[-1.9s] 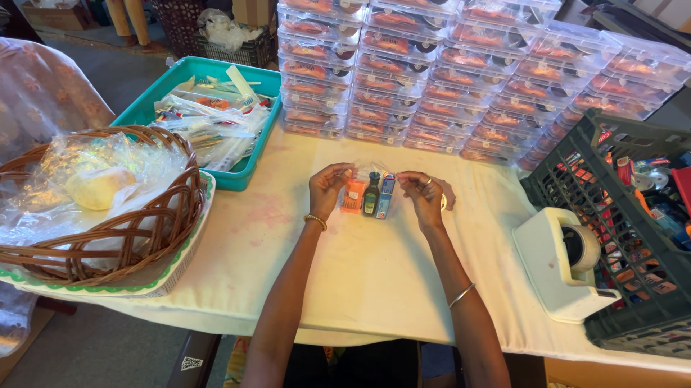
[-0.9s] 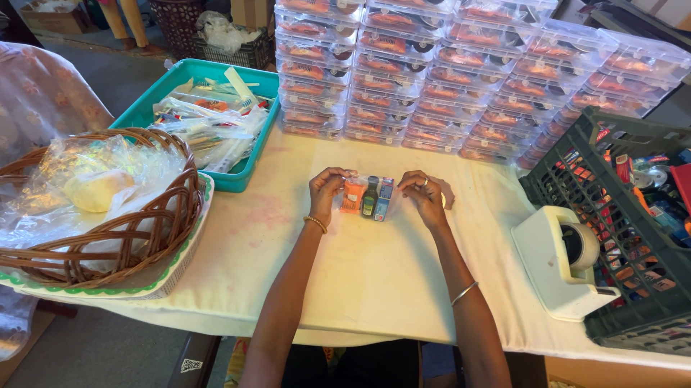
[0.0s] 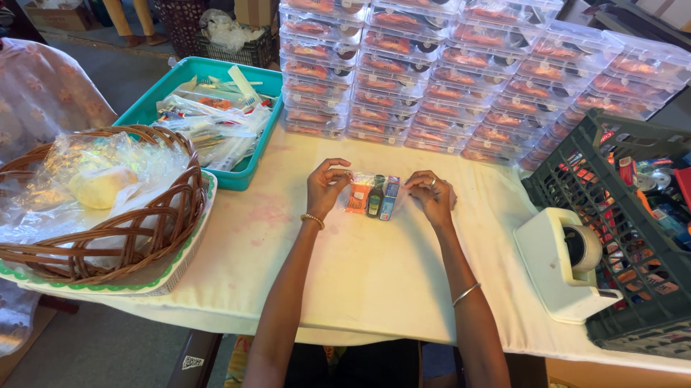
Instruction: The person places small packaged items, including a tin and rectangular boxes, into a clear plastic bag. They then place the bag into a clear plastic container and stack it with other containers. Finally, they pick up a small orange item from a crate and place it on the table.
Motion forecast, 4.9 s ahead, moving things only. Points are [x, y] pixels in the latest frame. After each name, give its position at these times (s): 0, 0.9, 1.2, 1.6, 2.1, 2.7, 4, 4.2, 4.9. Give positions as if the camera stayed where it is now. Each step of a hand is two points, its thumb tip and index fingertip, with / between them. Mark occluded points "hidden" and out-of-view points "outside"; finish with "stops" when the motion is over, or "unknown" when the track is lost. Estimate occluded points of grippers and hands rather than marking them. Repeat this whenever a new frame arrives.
clear plastic bag of toiletries: [374, 196] [358, 189] [360, 190] [365, 193] [367, 192] [376, 181] stops
left hand: [349, 176]/[347, 165] [337, 171]/[334, 168] [340, 172]/[339, 169] [348, 177]/[347, 175] [347, 174]/[347, 172] [344, 180]/[351, 173] [349, 203]/[350, 208] [360, 203]/[362, 207] [332, 213]/[341, 212]
right hand: [411, 190]/[407, 187] [419, 182]/[433, 164] [405, 177]/[407, 166] [400, 182]/[398, 178] [395, 194]/[396, 179] [403, 186]/[401, 180] [482, 281]/[480, 272] [667, 381]/[661, 375] outside

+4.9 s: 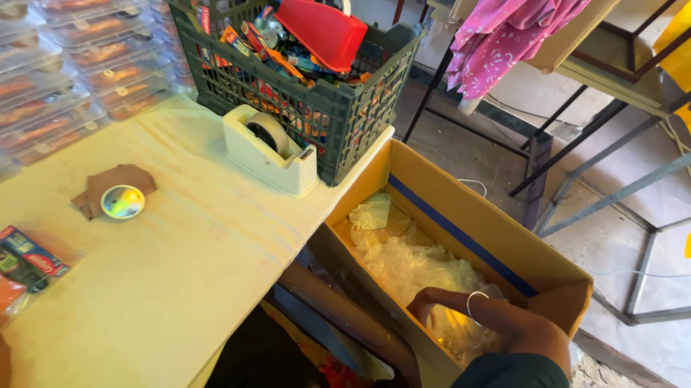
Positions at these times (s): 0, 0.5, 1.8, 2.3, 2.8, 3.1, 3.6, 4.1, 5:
clear plastic container with hinged lid: hidden [412, 272] outside [6, 212] [9, 226] outside [0, 248] outside [15, 244]
left hand: [32, 313]/[43, 302] outside unknown
right hand: [419, 334]/[408, 318] [414, 248]/[410, 228] [27, 237]/[9, 198] [10, 235]/[17, 211] [14, 216]/[23, 192] [35, 191]/[22, 204] [58, 257]/[22, 216] [44, 243]/[25, 217] [40, 180]/[64, 177]

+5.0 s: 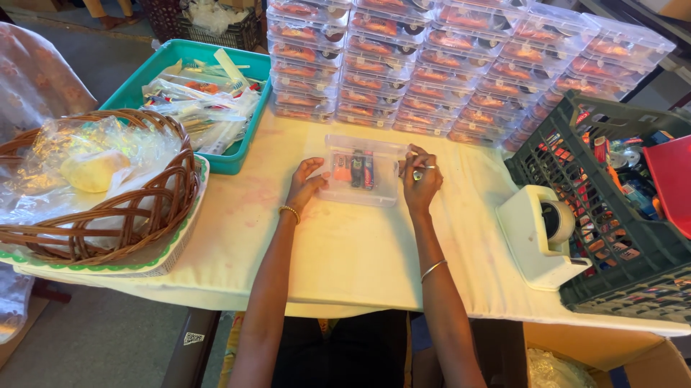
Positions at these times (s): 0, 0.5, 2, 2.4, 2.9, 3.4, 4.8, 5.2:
clear plastic bag of toiletries: [353, 170] [353, 170] [353, 170] [369, 172] [373, 170] [400, 155] [348, 190] [345, 191]
clear plastic container with hinged lid: [360, 170] [349, 185] [315, 160] [315, 163] [307, 164] [355, 180] [347, 183] [345, 182]
left hand: [326, 179]/[321, 162] [317, 172]/[316, 150] [280, 158]/[269, 149] [288, 158]/[273, 148] [277, 158]/[278, 159] [323, 174]/[320, 167] [333, 196]/[338, 174] [327, 202]/[337, 183]
right hand: [408, 154]/[418, 160] [387, 165]/[376, 168] [400, 172]/[410, 176] [376, 186]/[393, 199] [391, 170]/[392, 172] [423, 156]/[424, 156] [365, 187]/[374, 189] [364, 184]/[374, 169]

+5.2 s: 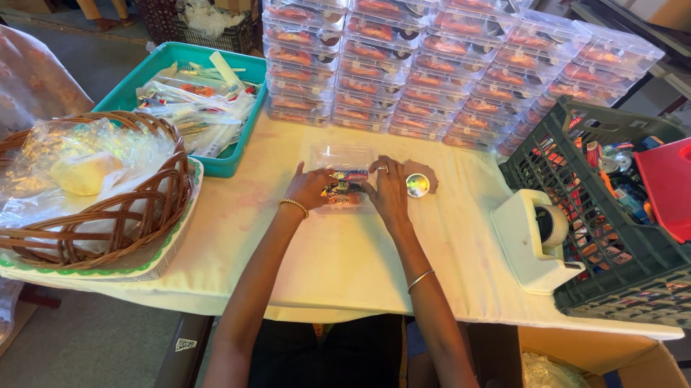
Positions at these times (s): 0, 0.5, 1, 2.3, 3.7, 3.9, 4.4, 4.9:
small round shiny tin: [417, 185] [417, 185] [417, 185] [417, 185] [377, 191] stops
left hand: [326, 202]/[337, 183] [329, 197]/[335, 180] [330, 194]/[335, 173] [356, 184]/[350, 173] [367, 211]/[361, 177] [368, 211]/[362, 180] [373, 212]/[352, 178] [375, 214]/[354, 179]
right hand: [363, 184]/[373, 169] [351, 195]/[359, 177] [346, 201]/[354, 173] [364, 185]/[368, 181] [385, 183]/[388, 178] [382, 187]/[387, 179] [379, 188]/[384, 176] [379, 175]/[387, 161]

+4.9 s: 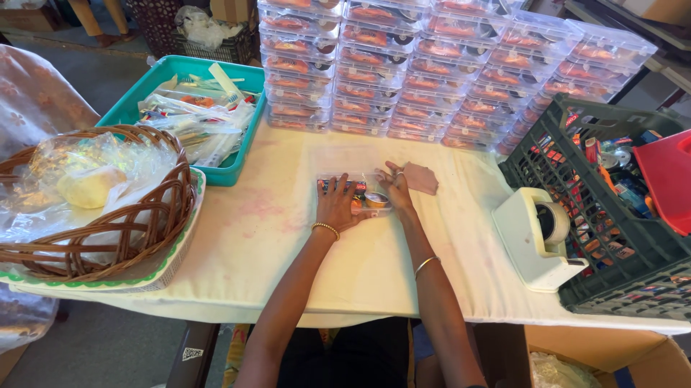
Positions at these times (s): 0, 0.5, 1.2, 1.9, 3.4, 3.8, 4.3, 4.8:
clear plastic bag of toiletries: [341, 193] [340, 193] [336, 193] [334, 193] [336, 191] [336, 196] [350, 161] outside
small round shiny tin: [376, 199] [376, 199] [372, 201] [374, 202] [368, 196] [373, 202] [393, 167] outside
clear plastic container with hinged lid: [352, 189] [351, 190] [350, 191] [349, 191] [347, 189] [348, 195] [365, 163] outside
left hand: [374, 217]/[352, 183] [368, 215]/[351, 180] [384, 214]/[364, 183] [373, 205]/[369, 198] [322, 182]/[304, 167] [319, 184]/[312, 167] [320, 159]/[321, 157] [383, 183]/[377, 167]
right hand: [378, 178]/[385, 164] [379, 181]/[379, 163] [375, 177]/[373, 168] [375, 181]/[375, 165] [371, 193]/[372, 173] [315, 230]/[321, 190] [356, 191]/[344, 171] [554, 31]/[559, 7]

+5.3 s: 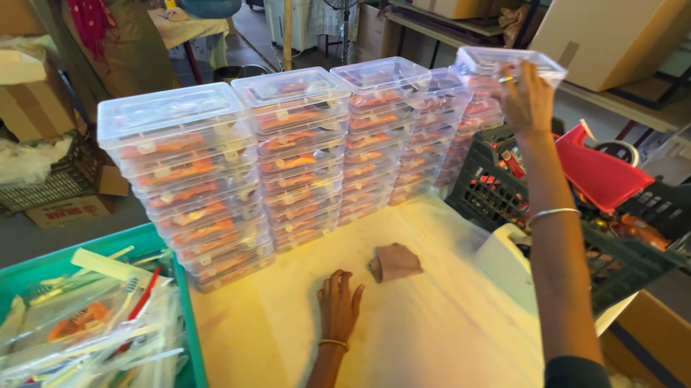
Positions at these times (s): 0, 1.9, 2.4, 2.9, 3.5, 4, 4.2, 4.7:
clear plastic container with hinged lid: [510, 68] [542, 86] stops
small orange packet: hidden hidden [601, 181] [559, 222] [585, 185] [597, 175] [603, 171] [617, 159]
left hand: [362, 285]/[350, 274] [354, 305]/[345, 294] unknown
right hand: [490, 94]/[505, 65] [577, 234]/[583, 225] [584, 197]/[586, 201] [554, 234]/[565, 223] [576, 198]/[587, 180] [551, 240]/[545, 229] [551, 241]/[552, 220] [597, 170]/[625, 155]

